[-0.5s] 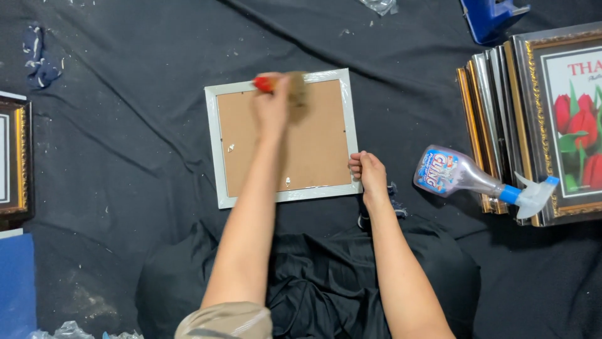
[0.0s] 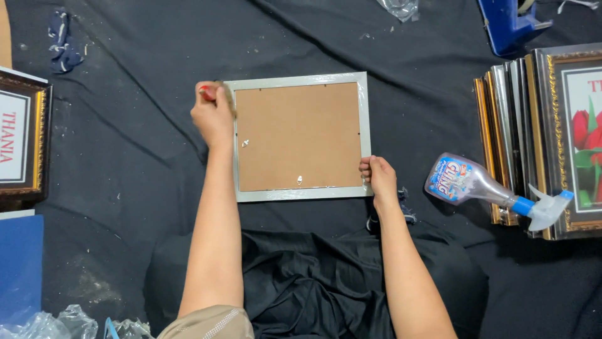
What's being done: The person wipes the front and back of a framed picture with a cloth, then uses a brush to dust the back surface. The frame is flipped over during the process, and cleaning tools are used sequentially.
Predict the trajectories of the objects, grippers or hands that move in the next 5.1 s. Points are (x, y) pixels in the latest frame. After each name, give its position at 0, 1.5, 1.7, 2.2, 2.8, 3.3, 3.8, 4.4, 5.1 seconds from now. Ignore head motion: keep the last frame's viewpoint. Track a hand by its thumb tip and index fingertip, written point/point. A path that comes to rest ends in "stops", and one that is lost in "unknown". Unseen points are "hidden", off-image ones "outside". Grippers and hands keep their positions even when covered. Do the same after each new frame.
paintbrush with red-tipped handle: (218, 96) (245, 141) (338, 159) (250, 167) (225, 182) (221, 182) (223, 98) (229, 181) (254, 125)
left hand: (220, 90)/(216, 91) (251, 139)/(249, 143) (342, 149)/(333, 151) (257, 167)/(253, 166) (231, 178)/(229, 177) (225, 177)/(223, 178) (225, 94)/(216, 86) (239, 184)/(234, 187) (261, 128)/(256, 129)

